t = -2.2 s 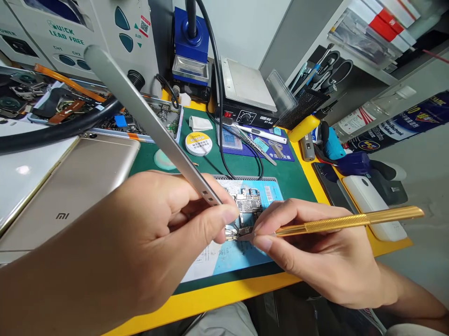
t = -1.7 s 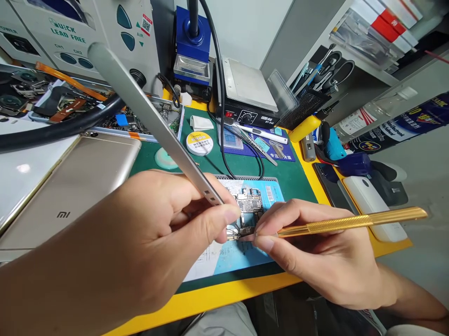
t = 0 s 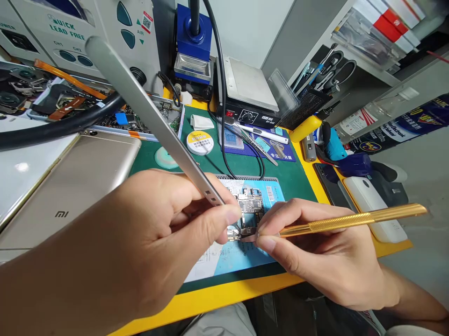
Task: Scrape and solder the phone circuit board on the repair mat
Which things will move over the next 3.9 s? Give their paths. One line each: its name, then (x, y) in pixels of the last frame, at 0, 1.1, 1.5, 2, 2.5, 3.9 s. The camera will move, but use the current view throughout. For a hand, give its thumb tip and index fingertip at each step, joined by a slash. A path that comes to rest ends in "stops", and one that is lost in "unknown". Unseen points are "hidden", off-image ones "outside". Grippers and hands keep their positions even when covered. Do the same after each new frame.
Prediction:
silver metal tweezers: (163, 136) (163, 137) (163, 137) (166, 135) (170, 135) (175, 133)
gold-handled craft knife: (335, 223) (333, 222) (333, 220) (334, 223) (345, 251) (335, 289)
left hand: (232, 207)/(213, 241) (236, 207)/(218, 217) (238, 212)/(219, 217) (232, 201)/(215, 240) (234, 202)/(218, 235) (233, 203)/(212, 235)
right hand: (248, 234)/(265, 247) (248, 233)/(261, 246) (249, 232)/(262, 244) (247, 235)/(260, 248) (248, 245)/(268, 261) (255, 263)/(264, 269)

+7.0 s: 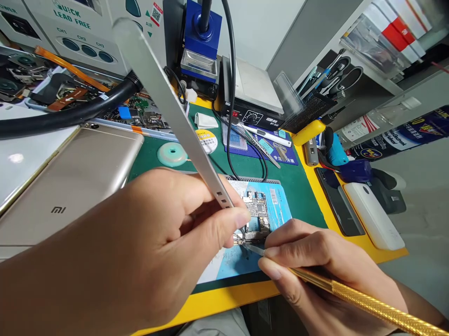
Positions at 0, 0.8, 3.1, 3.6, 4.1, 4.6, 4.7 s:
silver metal tweezers: (181, 130) (170, 130) (123, 187) (128, 213) (125, 205) (122, 196) (124, 198)
gold-handled craft knife: (344, 292) (356, 269) (369, 213) stops
left hand: (234, 212)/(209, 246) (238, 205)/(215, 238) (222, 220)/(246, 229) (202, 228)/(233, 232) unknown
right hand: (251, 269)/(266, 283) (259, 250)/(283, 269) (278, 248)/(293, 232) (271, 263)/(298, 246) (270, 263)/(294, 244) (271, 255)/(292, 241) (274, 254)/(296, 240)

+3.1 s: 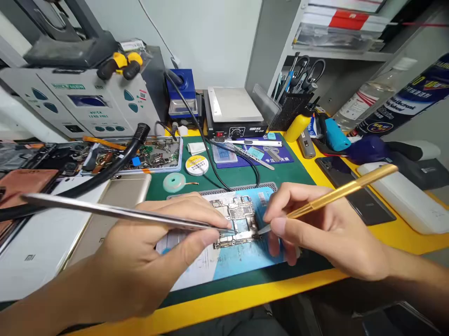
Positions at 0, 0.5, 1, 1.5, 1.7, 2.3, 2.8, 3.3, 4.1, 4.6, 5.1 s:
silver metal tweezers: (130, 216) (136, 233) (134, 227) (131, 222) (133, 223) (136, 236) (143, 246) (152, 257) (145, 259) (156, 252) (148, 250)
gold-handled craft knife: (328, 199) (326, 198) (326, 200) (321, 199) (317, 198) (317, 200) (327, 246) (304, 248) (322, 251) (324, 249) (315, 213)
left hand: (208, 228)/(226, 232) (196, 237)/(217, 237) unknown
right hand: (253, 245)/(272, 229) (250, 258)/(276, 240) (247, 258)/(273, 239) (242, 250)/(270, 237) (240, 248)/(272, 236) (239, 248)/(272, 238) (252, 253)/(260, 261) (206, 269)/(212, 245) (251, 256)/(251, 260) (245, 256)/(251, 260) (240, 246)/(252, 239)

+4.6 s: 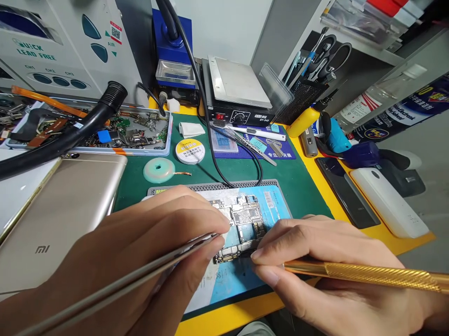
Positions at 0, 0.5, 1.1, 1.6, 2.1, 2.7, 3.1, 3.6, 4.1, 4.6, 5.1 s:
silver metal tweezers: (130, 282) (116, 279) (116, 265) (120, 256) (122, 262) (125, 263) (118, 265) (114, 264) (109, 267) (104, 270) (102, 274)
gold-handled craft knife: (354, 273) (350, 229) (325, 211) (329, 215) (325, 211) (324, 211) (321, 210) (313, 210) (312, 209) (311, 211) (314, 212)
left hand: (195, 269)/(207, 233) (199, 236)/(223, 226) (243, 272)/(231, 234) (202, 227)/(230, 228) (215, 233)/(231, 239) (247, 265)/(250, 223) (253, 262)/(248, 225) (266, 268)/(251, 230) unknown
right hand: (248, 267)/(260, 279) (245, 260)/(262, 252) (237, 272)/(269, 238) (229, 278)/(265, 257) (227, 269)/(262, 254) (226, 266)/(266, 256) (228, 271)/(271, 260) (228, 275)/(272, 255) (228, 278)/(269, 256) (224, 272)/(269, 255) (221, 269)/(266, 252)

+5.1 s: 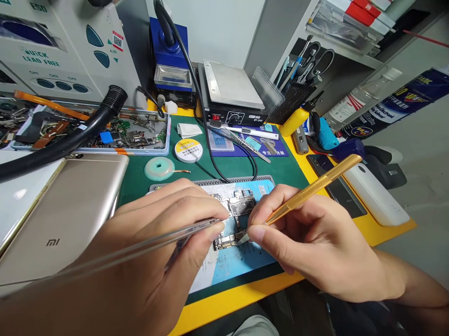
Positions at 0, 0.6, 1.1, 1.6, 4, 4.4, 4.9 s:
silver metal tweezers: (116, 256) (119, 256) (121, 257) (122, 261) stops

